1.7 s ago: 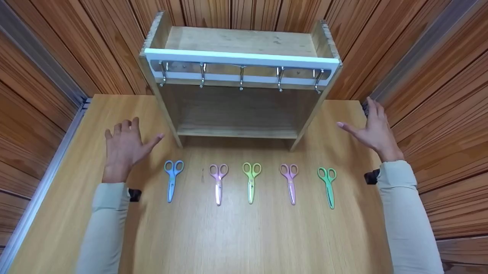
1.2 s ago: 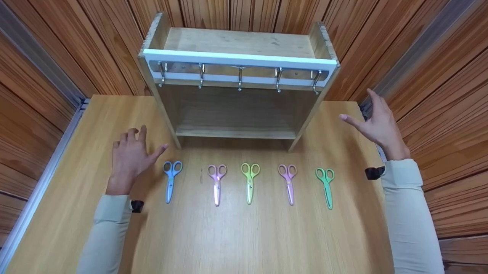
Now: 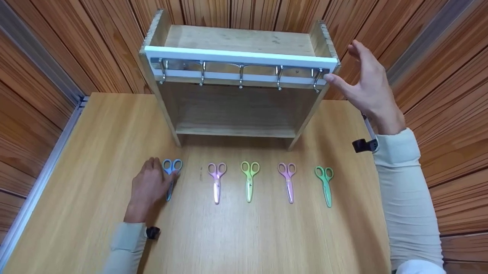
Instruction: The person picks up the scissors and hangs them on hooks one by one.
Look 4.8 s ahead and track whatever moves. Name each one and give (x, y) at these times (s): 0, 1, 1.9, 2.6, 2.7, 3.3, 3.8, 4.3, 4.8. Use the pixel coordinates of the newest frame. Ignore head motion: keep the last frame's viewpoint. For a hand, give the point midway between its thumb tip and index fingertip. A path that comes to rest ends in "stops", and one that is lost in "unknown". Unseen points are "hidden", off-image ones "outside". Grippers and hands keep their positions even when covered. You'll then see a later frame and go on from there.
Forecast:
blue scissors: (172, 174) (173, 172) (164, 160) (165, 151) (166, 149) (168, 135) (160, 117) (157, 105) (158, 101)
left hand: (169, 166) (174, 172) (171, 166) (174, 151) (174, 147) (178, 132) (170, 113) (168, 102) (168, 96)
right hand: (343, 61) (314, 52) stops

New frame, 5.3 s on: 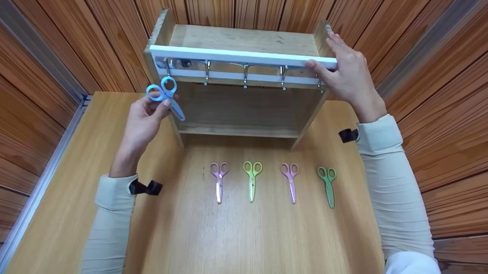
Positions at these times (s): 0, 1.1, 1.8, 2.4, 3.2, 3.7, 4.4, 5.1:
pink scissors: (220, 178) (220, 178) (220, 178) (220, 178) (222, 172) (222, 170) (219, 167) (219, 156)
left hand: (175, 98) (190, 137) (206, 157) (217, 169) (222, 172) (222, 171) (223, 174) (222, 160)

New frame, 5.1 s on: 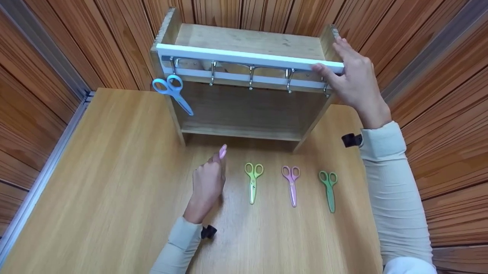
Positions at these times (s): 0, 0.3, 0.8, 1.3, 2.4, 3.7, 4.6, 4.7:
pink scissors: (221, 157) (218, 150) (212, 142) (205, 129) (208, 102) (210, 97) stops
left hand: (223, 160) (223, 152) (220, 141) (212, 128) (215, 98) (214, 105) (222, 133) (226, 136)

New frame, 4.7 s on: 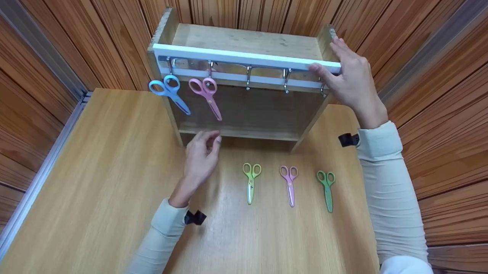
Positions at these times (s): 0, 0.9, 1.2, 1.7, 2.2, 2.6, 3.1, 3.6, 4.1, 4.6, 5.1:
yellow-green scissors: (251, 179) (251, 179) (251, 179) (254, 175) (254, 174) (254, 171) (251, 167) (248, 160) (249, 154) (245, 145) (242, 132)
left hand: (224, 137) (245, 158) (249, 165) (255, 172) (252, 171) (250, 170) (252, 177) (252, 169) (253, 162) (255, 148) (253, 130)

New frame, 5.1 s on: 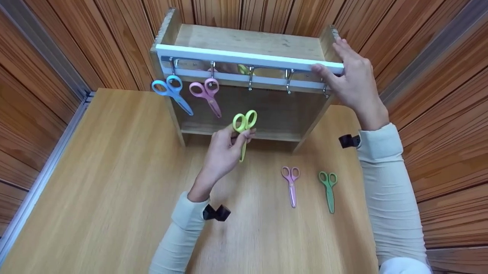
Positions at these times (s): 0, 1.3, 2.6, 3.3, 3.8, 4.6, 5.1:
yellow-green scissors: (244, 132) (243, 104) (246, 101) stops
left hand: (255, 131) (253, 99) (232, 116) (212, 85) (202, 57) (196, 32) (196, 38)

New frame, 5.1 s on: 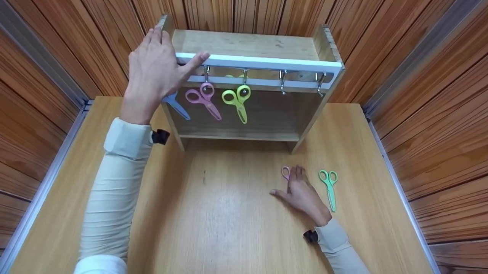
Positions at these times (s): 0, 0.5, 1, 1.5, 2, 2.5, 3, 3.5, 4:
pink scissors: (288, 177) (288, 175) (291, 172) (287, 163) (281, 153) (277, 134) (279, 116) (278, 109) (277, 107)
right hand: (287, 179) (295, 176) (294, 177) (287, 166) (281, 152) (275, 131) (276, 112) (275, 104) (274, 101)

